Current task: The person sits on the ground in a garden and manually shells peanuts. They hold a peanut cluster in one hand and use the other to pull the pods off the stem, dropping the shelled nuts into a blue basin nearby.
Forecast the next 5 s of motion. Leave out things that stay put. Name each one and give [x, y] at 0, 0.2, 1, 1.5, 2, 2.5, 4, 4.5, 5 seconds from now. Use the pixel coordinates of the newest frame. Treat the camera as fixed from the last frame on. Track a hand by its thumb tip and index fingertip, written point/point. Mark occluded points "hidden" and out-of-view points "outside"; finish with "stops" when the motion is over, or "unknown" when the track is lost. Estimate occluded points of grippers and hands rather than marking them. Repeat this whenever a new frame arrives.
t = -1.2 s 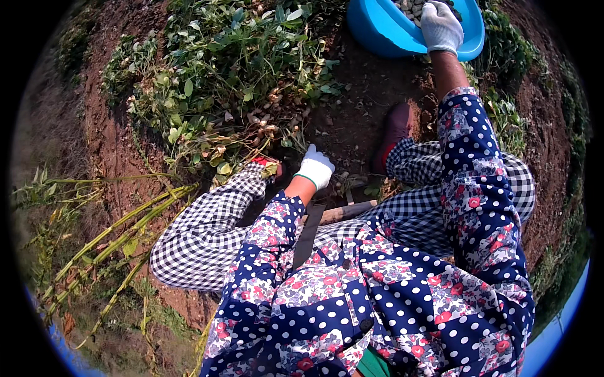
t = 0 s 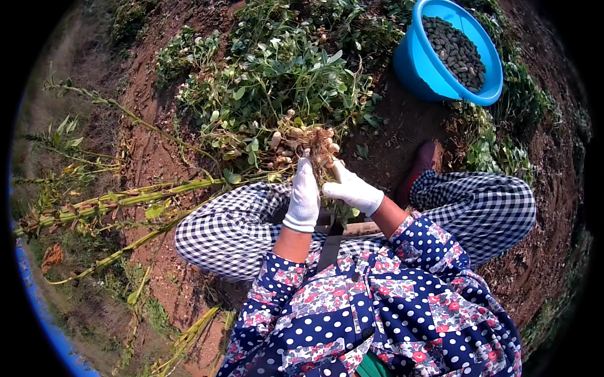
uprooted peanut plant with pods: [321, 156] [369, 134] [404, 135] [399, 139] [372, 137] [349, 151] [302, 208] [305, 191] [320, 190]
uprooted peanut plant with pods: [291, 143] [325, 138] [349, 131] hidden hidden hidden hidden hidden hidden
left hand: [302, 169]/[314, 155] [321, 155]/[341, 146] [338, 135]/[345, 120] [318, 140]/[316, 129] [319, 157]/[314, 148] [324, 170]/[322, 172] [294, 212]/[305, 195] [291, 184]/[300, 168] [315, 184]/[318, 183]
right hand: [325, 181]/[320, 160] [361, 146]/[351, 146] [412, 145]/[396, 149] [383, 161]/[381, 160] [362, 169]/[357, 163] [349, 170]/[352, 159] [337, 184]/[341, 200] [344, 170]/[341, 170] [328, 196]/[338, 189]

